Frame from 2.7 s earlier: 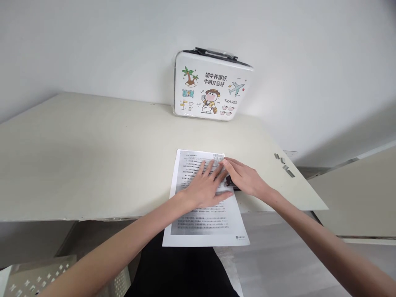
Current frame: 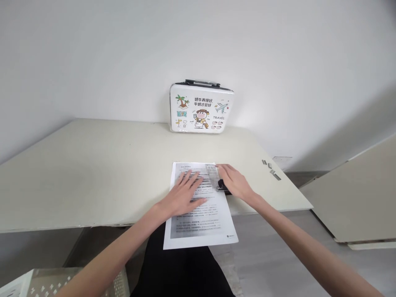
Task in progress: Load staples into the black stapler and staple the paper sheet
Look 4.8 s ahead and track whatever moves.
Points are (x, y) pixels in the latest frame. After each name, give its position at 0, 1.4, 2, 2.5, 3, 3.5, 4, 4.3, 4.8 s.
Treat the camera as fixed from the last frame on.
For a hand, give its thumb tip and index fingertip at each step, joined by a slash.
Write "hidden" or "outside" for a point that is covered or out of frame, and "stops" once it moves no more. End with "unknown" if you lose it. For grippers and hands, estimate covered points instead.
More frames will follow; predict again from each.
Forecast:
black stapler: (223, 186) (246, 177) (251, 172) (249, 173) (250, 174) stops
printed paper sheet: (198, 203) (203, 184) (239, 160) (239, 160) (194, 163) (184, 163) stops
left hand: (206, 200)/(205, 177) (183, 210)/(188, 188) (235, 180)/(227, 166) (231, 180)/(229, 169) (178, 179)/(176, 168) (167, 179)/(166, 169) stops
right hand: (221, 168)/(214, 169) (250, 181)/(251, 180) (256, 178)/(258, 176) (254, 178)/(258, 176) (254, 179)/(257, 178) (253, 179)/(256, 178) stops

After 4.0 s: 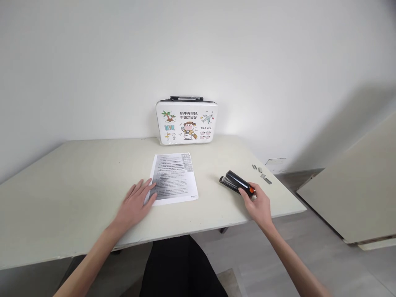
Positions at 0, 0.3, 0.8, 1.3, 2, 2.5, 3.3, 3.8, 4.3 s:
printed paper sheet: (173, 177) (173, 177) (172, 177) (172, 177) (173, 177) (173, 177) (175, 176) (183, 176) (210, 173)
left hand: (154, 195)/(155, 186) (154, 196)/(155, 185) (154, 196)/(155, 185) (154, 196)/(154, 185) (154, 195)/(155, 185) (154, 195)/(155, 185) (156, 196)/(157, 184) (169, 197)/(170, 183) (201, 191)/(197, 179)

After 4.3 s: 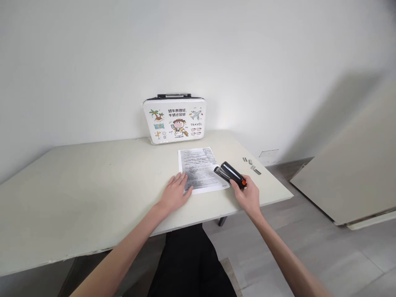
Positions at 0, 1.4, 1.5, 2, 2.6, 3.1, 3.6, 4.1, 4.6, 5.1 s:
black stapler: (231, 175) (181, 188) (180, 190) (179, 191) (181, 191) (154, 203) (169, 193) (160, 176) (153, 160) (151, 155)
printed paper sheet: (200, 169) (228, 168) stops
staple strip: hidden hidden hidden hidden hidden hidden hidden hidden (124, 208) (151, 200)
left hand: (191, 188)/(188, 176) (155, 188)/(158, 181) (153, 187)/(155, 181) (146, 187)/(148, 181) (141, 186)/(149, 184) (142, 189)/(151, 188) (142, 196)/(147, 188) (133, 198)/(134, 190) (126, 201)/(128, 200) (149, 191)/(155, 188)
right hand: (232, 180)/(236, 179) (187, 192)/(188, 188) (185, 193)/(186, 188) (193, 182)/(189, 188) (185, 195)/(190, 191) (169, 206)/(155, 212) (178, 198)/(181, 189) (163, 180)/(169, 173) (154, 161)/(158, 157) (150, 205)/(145, 189)

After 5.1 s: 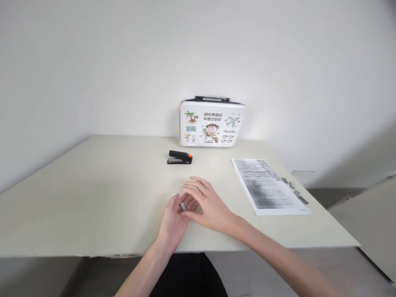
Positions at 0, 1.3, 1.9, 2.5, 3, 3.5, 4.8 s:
printed paper sheet: (265, 185) (265, 185) (265, 185) (265, 185) (265, 185) (265, 185) (251, 189)
staple strip: (183, 206) (306, 192) hidden hidden hidden hidden hidden
left hand: (181, 195)/(188, 193) (197, 202)/(195, 206) (196, 203)/(195, 206) (196, 202)/(194, 204) (196, 202)/(193, 204) (195, 202)/(193, 205) (194, 204)/(193, 207)
right hand: (183, 213)/(180, 194) (309, 197)/(303, 190) (301, 207)/(297, 197) (233, 217)/(227, 206) (226, 215)/(223, 198) (226, 216)/(222, 200) (261, 218)/(258, 203)

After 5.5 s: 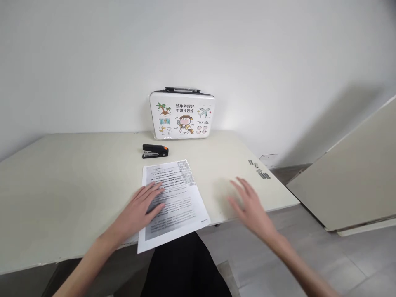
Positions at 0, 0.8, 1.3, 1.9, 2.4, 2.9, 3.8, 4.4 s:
printed paper sheet: (171, 200) (163, 199) (162, 199) (163, 199) (163, 195) (164, 194) (162, 203) (166, 199)
bunch of staple strips: (259, 169) (250, 161) (205, 154) (171, 155) (168, 155) (169, 156) (174, 156) (174, 156)
left hand: (164, 206)/(166, 191) (156, 206)/(159, 191) (155, 208)/(159, 193) (154, 209)/(159, 195) (152, 203)/(155, 193) (152, 201)/(154, 192) (148, 188)/(150, 183) (153, 155)/(150, 153)
right hand: (231, 199)/(230, 180) (241, 160)/(250, 157) (200, 154)/(202, 150) (164, 159)/(166, 154) (160, 161)/(162, 156) (161, 164)/(160, 158) (208, 192)/(205, 185) (211, 188)/(206, 184)

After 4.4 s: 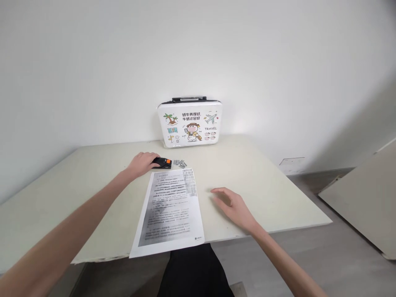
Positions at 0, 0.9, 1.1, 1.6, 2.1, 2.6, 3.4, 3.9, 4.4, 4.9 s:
black stapler: (161, 163) (234, 199) (230, 200) stops
printed paper sheet: (170, 209) (169, 207) (166, 207) (162, 209) stops
staple strip: hidden hidden hidden hidden hidden hidden (198, 184) (202, 192) (205, 200) (209, 203)
left hand: (160, 163)/(159, 161) (191, 213)/(193, 192) (170, 219)/(173, 197) (205, 208)/(207, 200) (209, 206)/(207, 204) (181, 168)/(184, 167) (198, 183)/(200, 176) (204, 188)/(205, 184) (208, 196)/(207, 192) (210, 204)/(210, 200)
right hand: (216, 198)/(212, 193) (238, 205)/(236, 198) (233, 205)/(231, 198) (247, 192)/(240, 191) stops

